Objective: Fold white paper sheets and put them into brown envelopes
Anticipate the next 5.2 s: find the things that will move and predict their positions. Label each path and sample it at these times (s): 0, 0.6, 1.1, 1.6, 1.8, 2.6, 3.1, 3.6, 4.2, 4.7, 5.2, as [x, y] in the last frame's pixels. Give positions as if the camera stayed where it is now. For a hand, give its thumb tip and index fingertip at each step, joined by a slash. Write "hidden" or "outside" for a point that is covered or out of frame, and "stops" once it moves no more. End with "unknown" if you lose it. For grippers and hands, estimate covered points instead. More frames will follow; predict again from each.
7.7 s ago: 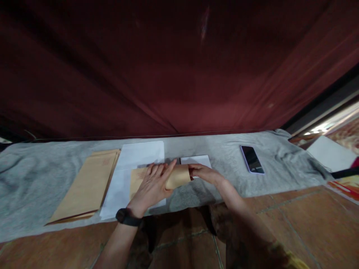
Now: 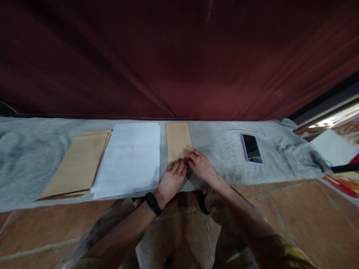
brown envelope: [179, 142] [179, 142] [179, 142] [180, 143] [179, 145] [180, 144] [179, 145] [179, 143] [179, 140] [178, 134] [179, 131]
left hand: [181, 173]/[187, 166] [176, 174]/[184, 166] [171, 175]/[179, 166] [173, 175]/[178, 164] [174, 176]/[177, 165] [170, 175]/[176, 165] [171, 167]/[173, 167] [174, 163]/[169, 156] [175, 160]/[168, 153] [179, 156]/[177, 150] [182, 149]/[181, 147]
right hand: [190, 161]/[186, 160] [192, 159]/[193, 158] [192, 156]/[188, 154] [174, 173]/[175, 160] [177, 175]/[178, 160] [179, 176]/[179, 161] [186, 176]/[185, 160] [188, 173]/[188, 159] [189, 161]/[188, 155] [186, 161]/[184, 151] [200, 149]/[194, 147]

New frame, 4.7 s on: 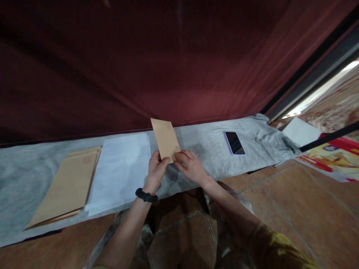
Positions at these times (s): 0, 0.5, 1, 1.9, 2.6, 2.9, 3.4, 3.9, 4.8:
brown envelope: [166, 140] [167, 137] [174, 136] [193, 133] [211, 141] [211, 144] stops
left hand: [170, 160]/[167, 154] [171, 152]/[170, 151] [178, 158]/[176, 157] [180, 158]/[177, 153] [181, 162]/[179, 158] [181, 163]/[179, 161] [181, 164]/[180, 162] [180, 165]/[180, 163] [173, 168]/[177, 164]
right hand: [176, 163]/[174, 155] [188, 150]/[183, 149] [181, 155]/[183, 159] [200, 149]/[203, 150] [219, 154]/[222, 155] [220, 155]/[223, 154] [223, 155]/[226, 154] unknown

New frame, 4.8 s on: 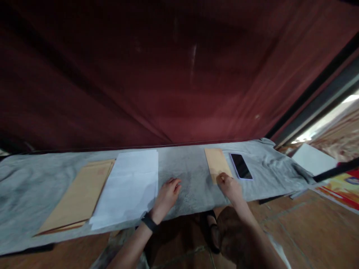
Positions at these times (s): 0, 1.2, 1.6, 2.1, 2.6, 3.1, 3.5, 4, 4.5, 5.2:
white paper sheet: [130, 185] [122, 183] [122, 183] [122, 181] [128, 180] [152, 170] [165, 146] [179, 166] [180, 173] [183, 170]
left hand: [179, 186]/[182, 183] [144, 186]/[141, 183] [141, 185]/[140, 182] [139, 183]/[140, 183] [128, 171]/[122, 164] [145, 167]/[146, 168] [157, 165]/[158, 165] [168, 184]/[169, 174] [166, 181]/[159, 167] [163, 173]/[163, 163]
right hand: [221, 177]/[221, 177] [155, 180]/[153, 179] [154, 180]/[154, 179] [154, 180]/[150, 176] [159, 169]/[158, 170] [187, 158]/[188, 159] [203, 153]/[201, 154] [203, 166]/[205, 169] [200, 171]/[201, 171] [204, 173]/[202, 166]

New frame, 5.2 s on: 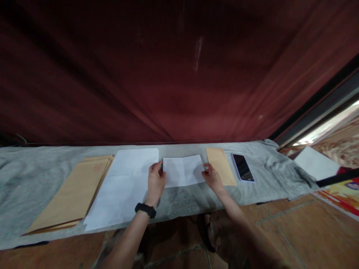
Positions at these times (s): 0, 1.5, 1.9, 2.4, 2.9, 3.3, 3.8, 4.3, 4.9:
white paper sheet: [184, 170] [183, 170] [183, 170] [184, 169] [188, 161] [182, 169] [185, 171] stops
left hand: [163, 172]/[163, 162] [180, 185]/[175, 173] [173, 183]/[170, 173] [171, 176]/[164, 162] [176, 171]/[173, 165] [173, 176]/[170, 164] [169, 178]/[167, 163] [170, 178]/[165, 163] [170, 181]/[165, 164]
right hand: [205, 173]/[203, 166] [187, 176]/[188, 165] [192, 175]/[194, 165] [181, 186]/[180, 170] [198, 163]/[194, 160] [182, 186]/[176, 197] [183, 182]/[179, 175] [181, 176]/[178, 168] [179, 173]/[178, 164]

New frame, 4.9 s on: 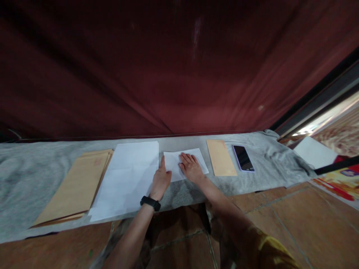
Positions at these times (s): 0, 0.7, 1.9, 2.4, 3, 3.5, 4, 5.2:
left hand: [172, 173]/[165, 157] [172, 167]/[164, 154] [172, 165]/[166, 155] [171, 168]/[169, 160] [175, 167]/[174, 167] [170, 167]/[168, 162] [171, 168]/[169, 166] [179, 170]/[182, 164]
right hand: [180, 165]/[179, 156] [182, 181]/[180, 168] [198, 159]/[198, 158] [203, 156]/[202, 155] [197, 156]/[196, 155] [198, 160]/[195, 151] [195, 163]/[194, 161] [197, 166]/[195, 161]

